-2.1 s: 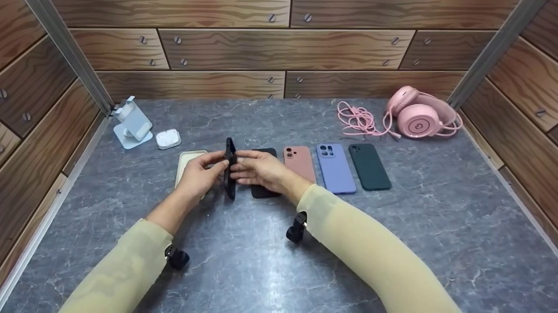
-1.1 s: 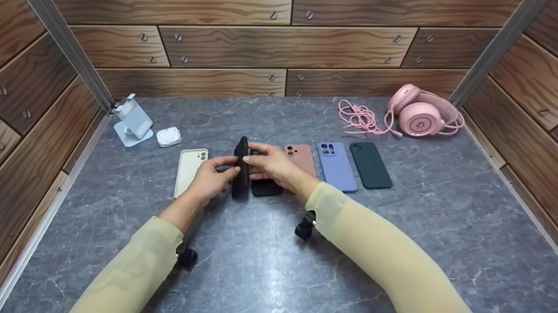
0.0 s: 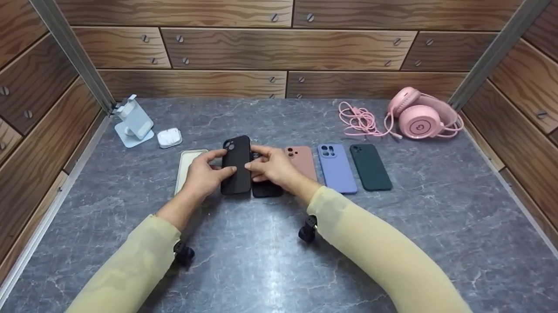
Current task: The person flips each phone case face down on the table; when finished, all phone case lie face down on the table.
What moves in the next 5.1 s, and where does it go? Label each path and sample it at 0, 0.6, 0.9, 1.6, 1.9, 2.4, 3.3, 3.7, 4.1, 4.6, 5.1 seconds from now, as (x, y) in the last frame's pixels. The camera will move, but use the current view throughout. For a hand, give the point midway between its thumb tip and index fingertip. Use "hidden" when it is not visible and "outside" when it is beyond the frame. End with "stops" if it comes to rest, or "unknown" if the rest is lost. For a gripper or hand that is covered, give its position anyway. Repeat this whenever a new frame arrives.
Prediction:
left hand: (241, 164) (237, 165) (238, 166) (238, 167) (238, 167) (237, 168) (237, 168) (220, 161) (201, 163) (195, 169) (195, 170)
right hand: (255, 160) (254, 163) (254, 164) (254, 167) (254, 167) (254, 168) (255, 169) (255, 169) (249, 165) (224, 167) (215, 172)

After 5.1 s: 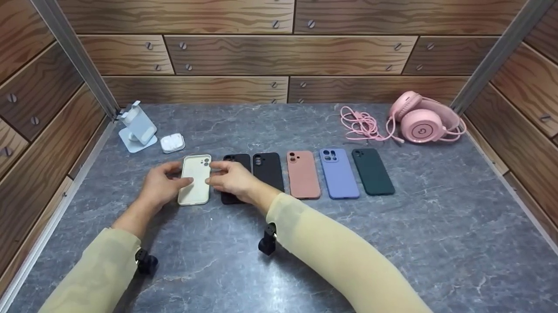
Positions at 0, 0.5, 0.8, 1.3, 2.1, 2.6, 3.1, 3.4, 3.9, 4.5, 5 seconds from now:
cream phone case: (195, 180) (195, 179) (194, 178) (197, 174) (203, 174) (211, 175) (214, 175) (215, 174) (212, 171) (205, 173) (203, 175)
left hand: (198, 175) (200, 174) (198, 173) (203, 167) (210, 165) (221, 171) (224, 171) (223, 172) (218, 169) (212, 170) (211, 170)
right hand: (218, 177) (217, 181) (218, 182) (217, 179) (219, 166) (223, 164) (224, 165) (226, 165) (227, 163) (226, 168) (226, 169)

